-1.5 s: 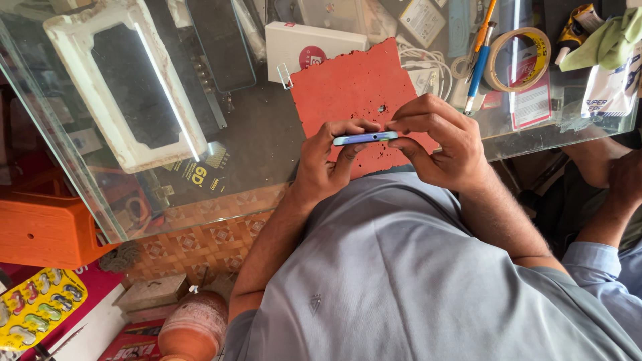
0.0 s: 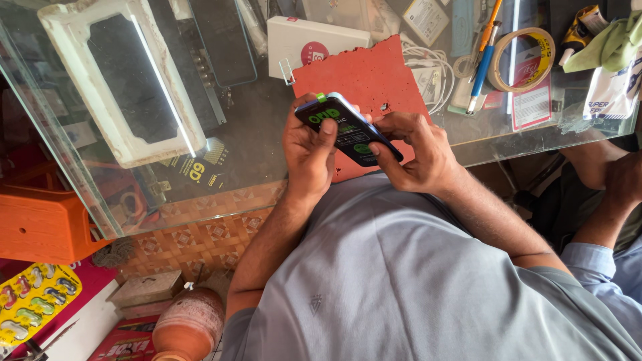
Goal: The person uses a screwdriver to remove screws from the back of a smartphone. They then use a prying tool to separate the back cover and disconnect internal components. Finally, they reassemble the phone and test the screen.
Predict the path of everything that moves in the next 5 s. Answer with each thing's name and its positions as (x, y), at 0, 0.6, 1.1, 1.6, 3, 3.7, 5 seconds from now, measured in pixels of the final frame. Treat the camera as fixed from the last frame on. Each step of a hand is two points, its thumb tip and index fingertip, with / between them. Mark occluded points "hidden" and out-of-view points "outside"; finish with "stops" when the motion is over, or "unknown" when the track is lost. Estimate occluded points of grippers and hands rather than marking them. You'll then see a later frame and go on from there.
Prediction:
smartphone with green-printed screen film: (349, 128) (347, 129) (359, 131) (363, 134) (363, 136) (363, 138) (409, 124)
small white SIM card tray: (287, 72) (287, 72) (287, 72) (287, 72) (287, 72) (287, 72) (350, 115)
left hand: (329, 123)/(323, 96) (295, 109)/(323, 88) (303, 106)/(334, 86) (316, 98)/(350, 91) (317, 98)/(353, 91) (319, 98)/(357, 96) (338, 125)/(336, 117)
right hand: (374, 144)/(387, 120) (377, 142)/(383, 115) (404, 132)/(360, 119) (393, 116)/(336, 135) (396, 118)/(339, 137) (407, 110)/(331, 143) (441, 94)/(378, 115)

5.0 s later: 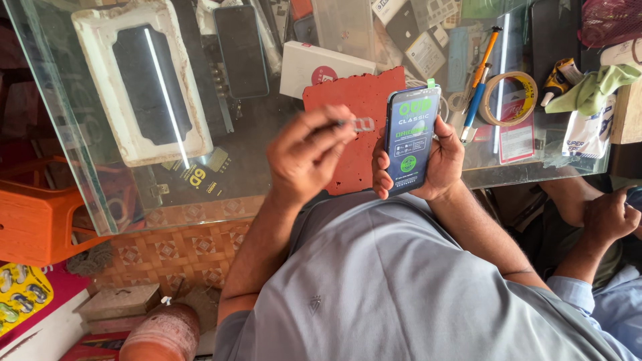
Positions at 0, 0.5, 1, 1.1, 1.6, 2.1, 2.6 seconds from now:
smartphone with green-printed screen film: (411, 140) (407, 145) (405, 147) (404, 147) (409, 149) (431, 160) (437, 157)
small white SIM card tray: (362, 124) (368, 120) (372, 123) (374, 121) (398, 134) (424, 148) hidden
left hand: (350, 133)/(349, 124) (351, 135)/(357, 121) (357, 135)/(361, 124) (357, 136)/(363, 123) (382, 143)/(386, 117) (416, 160)/(448, 117) (428, 146)/(458, 118)
right hand: (441, 116)/(384, 130) (439, 120)/(381, 139) (440, 121)/(379, 136) (440, 123)/(379, 135) (445, 127)/(381, 139) (446, 135)/(403, 161) (449, 136)/(408, 164)

